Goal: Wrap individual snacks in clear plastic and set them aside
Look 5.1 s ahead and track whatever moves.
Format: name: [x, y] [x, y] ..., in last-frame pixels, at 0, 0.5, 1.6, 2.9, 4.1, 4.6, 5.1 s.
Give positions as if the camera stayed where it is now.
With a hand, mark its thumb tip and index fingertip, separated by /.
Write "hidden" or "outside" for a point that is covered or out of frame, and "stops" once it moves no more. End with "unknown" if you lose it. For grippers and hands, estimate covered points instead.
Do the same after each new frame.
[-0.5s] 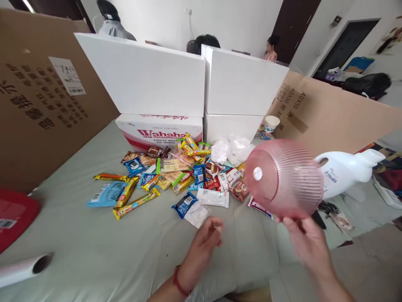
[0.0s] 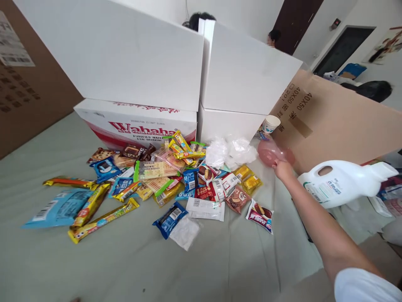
pink ribbed plastic bowl: [274, 154] [271, 144] stops
clear plastic wrap sheet: [185, 232] [185, 232] [192, 252] [171, 252] [183, 268] [170, 259] [168, 256]
right hand: [273, 165]/[273, 163] [269, 161]/[269, 157] [190, 263]/[193, 259] [182, 273]/[184, 273] [202, 245]/[203, 247] [199, 288]/[192, 272] [184, 275]/[190, 273]

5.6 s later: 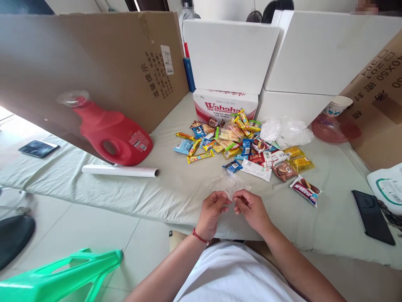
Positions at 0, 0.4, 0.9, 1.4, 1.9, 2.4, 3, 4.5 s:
clear plastic wrap sheet: [230, 186] [224, 189] [219, 190] [226, 188] [226, 189] [220, 187] [220, 182] [225, 178]
left hand: [229, 192]/[227, 197] [222, 200]/[217, 204] [201, 197]/[195, 192] [227, 175]/[224, 186] [232, 182]/[229, 187] [232, 182]/[230, 189] [233, 185]/[233, 189] [229, 184]/[227, 187]
right hand: [234, 197]/[232, 200] [250, 184]/[249, 186] [229, 179]/[229, 180] [234, 187]/[229, 185] [237, 184]/[232, 188] [234, 184]/[233, 188] [237, 183]/[237, 186] [232, 188]/[233, 186]

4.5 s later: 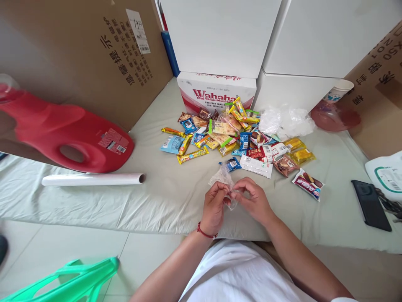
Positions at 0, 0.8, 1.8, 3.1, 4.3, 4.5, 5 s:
clear plastic wrap sheet: [224, 183] [239, 192] [234, 188] [260, 179] [232, 208] [223, 202] [228, 209]
left hand: [229, 189]/[227, 192] [203, 191]/[200, 194] unknown
right hand: [234, 193]/[234, 190] [275, 187]/[276, 190] [258, 168]/[257, 172] [289, 170]/[285, 169] [234, 188]/[234, 192] [240, 185]/[239, 188] [261, 203]/[260, 198]

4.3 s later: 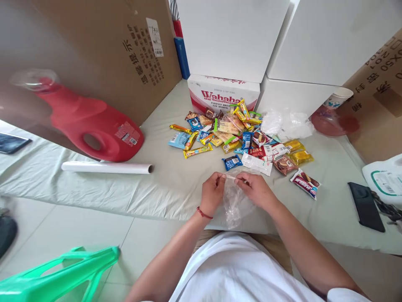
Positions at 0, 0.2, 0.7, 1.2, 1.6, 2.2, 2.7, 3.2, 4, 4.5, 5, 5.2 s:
clear plastic wrap sheet: [232, 200] [224, 194] [228, 202] [232, 205] [232, 202] [234, 198] [229, 205] [231, 203] [236, 196] [230, 198] stops
green-ended wafer snack packet: [225, 127] [225, 127] [225, 127] [225, 127] [225, 127] [225, 127] [225, 127] [225, 127] [225, 127] [225, 127] [221, 125] [224, 118]
left hand: [224, 175]/[225, 181] [207, 175]/[207, 181] [197, 187]/[198, 191] [217, 201]/[221, 189] [201, 177]/[204, 183] [208, 172]/[208, 182] [204, 174]/[207, 185] [202, 172]/[206, 184] [210, 183]/[217, 184] [212, 181]/[210, 168] stops
right hand: [235, 180]/[235, 185] [241, 178]/[240, 182] [260, 197]/[259, 193] [237, 190]/[233, 192] [253, 174]/[253, 179] [250, 183]/[245, 179] [228, 170]/[225, 163] [222, 171]/[221, 160] [205, 199]/[199, 184] [250, 162]/[250, 155] [227, 133]/[225, 121] [220, 127]/[229, 123]

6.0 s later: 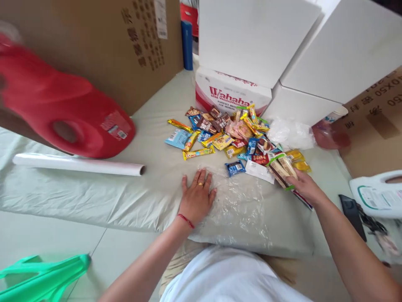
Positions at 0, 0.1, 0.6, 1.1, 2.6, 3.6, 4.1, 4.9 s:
clear plastic wrap sheet: [234, 210] [234, 210] [234, 210] [234, 210] [234, 210] [229, 207] [228, 194] [219, 195]
green-ended wafer snack packet: [283, 169] [286, 182] [283, 183] [295, 185] [226, 200] [231, 200] [231, 200] [235, 201]
left hand: [214, 189]/[211, 174] [214, 189]/[212, 174] [215, 188]/[211, 175] [214, 187]/[212, 175] [207, 186]/[210, 174] [195, 222]/[198, 225] [164, 189]/[162, 183] [224, 201]/[230, 198]
right hand: [282, 175]/[278, 171] [286, 185]/[284, 182] [284, 187]/[285, 184] [293, 190]/[290, 181] [231, 210]/[226, 191] [264, 208]/[261, 214] [255, 177]/[253, 174] [239, 190]/[234, 191]

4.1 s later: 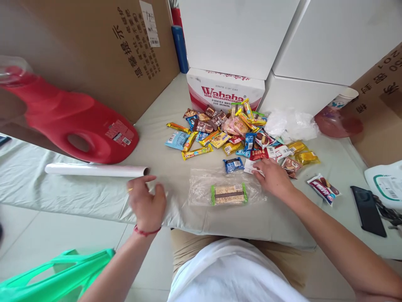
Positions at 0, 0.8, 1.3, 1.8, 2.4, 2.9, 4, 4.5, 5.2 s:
clear plastic wrap sheet: [226, 190] [217, 190] [223, 196] [231, 191] [234, 192] [239, 184] hidden hidden [331, 131]
green-ended wafer snack packet: [229, 195] [232, 195] [228, 195] [232, 192] [235, 192] [240, 184] hidden hidden [331, 131]
left hand: [162, 187]/[161, 182] [222, 196]/[228, 193] [190, 185]/[191, 185] [222, 191]/[229, 194] [228, 193]/[220, 188] [242, 201]/[250, 202] unknown
right hand: [252, 171]/[251, 168] [235, 184]/[230, 186] [231, 211]/[225, 213] [232, 218]/[223, 209] [253, 197]/[251, 196] [259, 190]/[248, 189] unknown

